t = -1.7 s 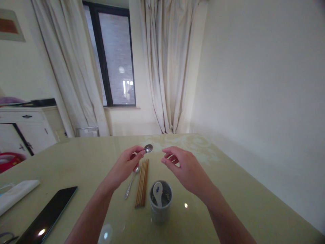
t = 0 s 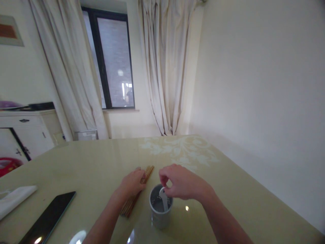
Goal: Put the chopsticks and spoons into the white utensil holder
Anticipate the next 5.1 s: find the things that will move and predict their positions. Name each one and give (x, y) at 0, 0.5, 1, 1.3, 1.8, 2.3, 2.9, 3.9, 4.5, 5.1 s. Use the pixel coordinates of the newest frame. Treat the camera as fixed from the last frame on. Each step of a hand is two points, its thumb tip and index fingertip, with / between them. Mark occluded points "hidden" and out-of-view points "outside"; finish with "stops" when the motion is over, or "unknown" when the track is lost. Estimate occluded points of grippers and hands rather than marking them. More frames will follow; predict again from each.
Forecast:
white utensil holder: (161, 207) (161, 207) (161, 207) (161, 207) (162, 207) (154, 187) (151, 188) (171, 217) stops
white ceramic spoon: (164, 198) (153, 169) (130, 169) (129, 172) (141, 197) stops
wooden chopstick: (142, 188) (142, 188) (142, 188) hidden hidden hidden hidden hidden hidden (156, 189)
left hand: (141, 186)/(143, 181) (158, 159)/(157, 172) (132, 166)/(131, 169) (132, 171)/(131, 174) (134, 173)/(136, 172) (137, 180)/(142, 174) (153, 190)/(144, 173) (138, 190)/(139, 182) (143, 193)/(145, 185) (148, 194)/(147, 196)
right hand: (169, 191)/(165, 188) (165, 160)/(168, 161) (160, 158)/(161, 160) (160, 159)/(162, 161) (172, 211)/(166, 177) (156, 202)/(157, 176) (177, 175)/(174, 176) (172, 178)/(166, 187) (170, 182)/(165, 191) (171, 176)/(167, 188)

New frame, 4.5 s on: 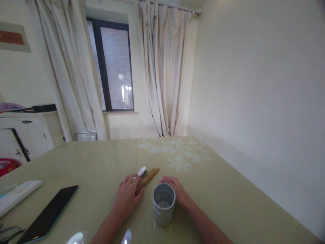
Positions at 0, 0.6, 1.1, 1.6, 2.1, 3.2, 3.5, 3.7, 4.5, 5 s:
wooden chopstick: hidden (152, 182) (179, 163) (168, 178) (165, 181) stops
wooden chopstick: hidden hidden hidden hidden (152, 180) (197, 160) (178, 173) (171, 178) (165, 180) (165, 180)
wooden chopstick: hidden hidden hidden hidden hidden hidden hidden hidden (162, 179) (197, 161)
left hand: (140, 187)/(142, 180) (145, 188)/(144, 190) (145, 180)/(148, 178) (142, 188)/(142, 189) (144, 187)/(145, 189) (141, 183)/(144, 183) (140, 186)/(140, 187) (141, 187)/(142, 189) (153, 187)/(155, 190) (140, 183)/(142, 183)
right hand: (164, 175)/(160, 185) (166, 171)/(163, 183) (182, 160)/(178, 164) (167, 174)/(168, 181) (166, 174)/(163, 183) (202, 155)/(201, 156) (182, 162)/(179, 163) (172, 169)/(169, 174) (163, 176)/(162, 182) (202, 156)/(201, 160)

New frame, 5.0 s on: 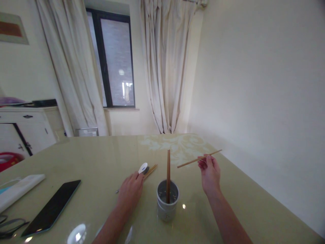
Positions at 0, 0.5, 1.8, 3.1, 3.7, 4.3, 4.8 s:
wooden chopstick: (200, 159) (180, 171) (170, 174) stops
wooden chopstick: hidden hidden (201, 157) (173, 177) stops
wooden chopstick: hidden hidden hidden (162, 178) (204, 159) (176, 175) (176, 175)
wooden chopstick: hidden hidden hidden (142, 177) (142, 177) (150, 170) (187, 163)
left hand: (141, 179)/(144, 179) (140, 183)/(140, 185) (140, 179)/(141, 180) (155, 183)/(156, 187) (137, 178)/(139, 180) (143, 177)/(144, 181) (143, 176)/(145, 177)
right hand: (205, 154)/(203, 157) (180, 163)/(177, 166) (212, 154)/(208, 154) (166, 172)/(166, 179) (212, 154)/(208, 155) (181, 161)/(177, 172) (193, 157)/(189, 163)

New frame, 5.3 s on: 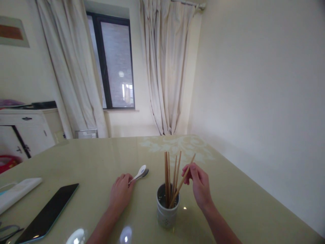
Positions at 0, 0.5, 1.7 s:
white ceramic spoon: (139, 174) (158, 176) (170, 198)
metal spoon: (130, 185) (130, 185) (137, 173)
wooden chopstick: (183, 180) (182, 188) (182, 188)
left hand: (133, 179)/(132, 182) (146, 179)/(149, 179) (135, 175)/(136, 177)
right hand: (192, 164)/(184, 171) (170, 170)/(168, 182) (175, 189)/(169, 184)

